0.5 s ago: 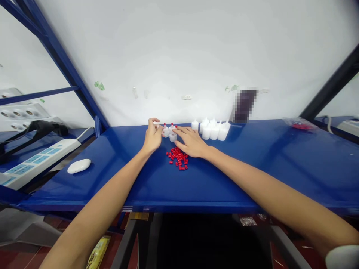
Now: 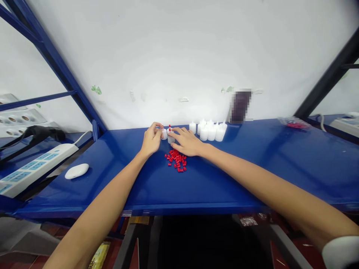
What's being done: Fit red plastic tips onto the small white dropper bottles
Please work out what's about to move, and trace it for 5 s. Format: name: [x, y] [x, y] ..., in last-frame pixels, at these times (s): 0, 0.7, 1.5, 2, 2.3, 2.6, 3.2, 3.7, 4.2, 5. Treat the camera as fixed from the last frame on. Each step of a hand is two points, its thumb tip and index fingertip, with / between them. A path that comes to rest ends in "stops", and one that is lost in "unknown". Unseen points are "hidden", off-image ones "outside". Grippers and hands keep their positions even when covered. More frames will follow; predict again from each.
small white dropper bottle: [204, 134] [199, 137] [169, 132] [167, 133] [161, 133] [162, 135] [173, 140] [170, 139] [165, 136] [160, 138]
small red plastic tip: hidden hidden hidden hidden hidden [179, 147] [181, 134] [180, 136] [169, 134] hidden
left hand: [161, 131]/[163, 129] [167, 131]/[169, 135] [164, 123]/[167, 124] [168, 127]/[171, 126] [161, 126]/[166, 132] [167, 128]/[167, 140] [177, 134]/[175, 147] [177, 134]/[170, 147] [166, 126]/[167, 144] [165, 129]/[166, 143]
right hand: [171, 144]/[167, 136] [198, 141]/[191, 132] [168, 138]/[164, 124] [172, 137]/[168, 121] [182, 148]/[175, 151] [181, 147]/[176, 148] [181, 134]/[183, 132] [178, 140]/[180, 135] [172, 155]/[163, 139] [182, 149]/[174, 147]

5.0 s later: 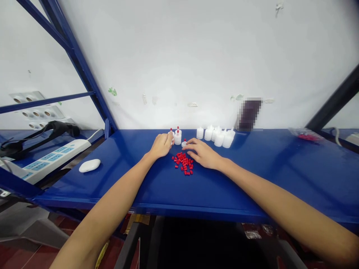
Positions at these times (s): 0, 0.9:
small white dropper bottle: [168, 140] [176, 144]
left hand: [173, 132]/[174, 146] [185, 141]/[178, 151]
right hand: [189, 152]/[181, 150] [185, 145]/[181, 146]

